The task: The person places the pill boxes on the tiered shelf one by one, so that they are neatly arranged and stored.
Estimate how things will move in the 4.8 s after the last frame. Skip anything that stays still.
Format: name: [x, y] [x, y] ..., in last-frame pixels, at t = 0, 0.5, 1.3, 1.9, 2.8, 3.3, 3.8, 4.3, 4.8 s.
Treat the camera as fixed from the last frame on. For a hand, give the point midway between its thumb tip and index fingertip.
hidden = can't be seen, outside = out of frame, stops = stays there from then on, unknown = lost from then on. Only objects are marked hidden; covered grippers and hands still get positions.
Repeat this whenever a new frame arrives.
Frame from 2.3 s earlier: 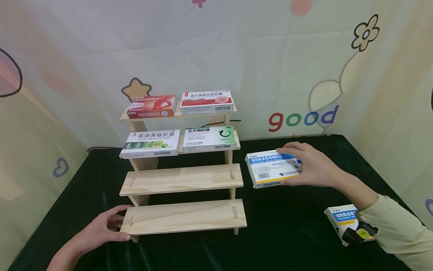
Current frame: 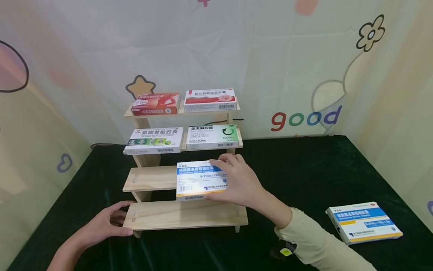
blue and white pill box: [204, 179] [189, 181] [158, 182] [152, 180] [148, 176] stops
right hand: [211, 176] [197, 178] [171, 179] [164, 176] [160, 173] [157, 173] [159, 172] [170, 171] [186, 171]

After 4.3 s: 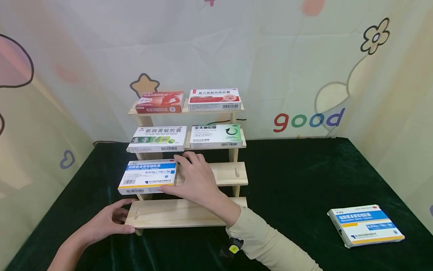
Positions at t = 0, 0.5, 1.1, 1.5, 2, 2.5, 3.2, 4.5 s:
right hand: [173, 170] [189, 170] [207, 169] [222, 170] [242, 169] [262, 171] [291, 175] [330, 206]

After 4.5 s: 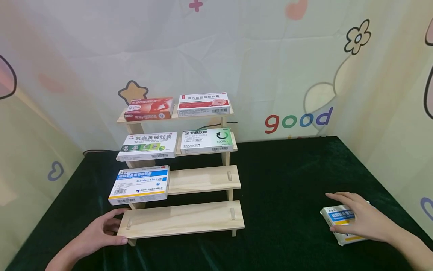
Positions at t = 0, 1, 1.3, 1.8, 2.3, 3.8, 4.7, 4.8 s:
blue and white pill box: [356, 222] [354, 222] [354, 221] [350, 219] [344, 214] [308, 191] [287, 180] [285, 178]
right hand: [322, 204] [341, 215] [341, 215] [338, 213] [334, 209] [301, 186] [283, 175] [281, 174]

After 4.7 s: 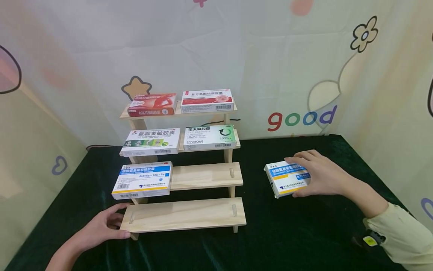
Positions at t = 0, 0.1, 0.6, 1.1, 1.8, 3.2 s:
blue and white pill box: [290, 178] [288, 176] [279, 173] [262, 173] [232, 174] [205, 175]
right hand: [285, 173] [283, 172] [275, 169] [259, 168] [232, 170] [206, 173]

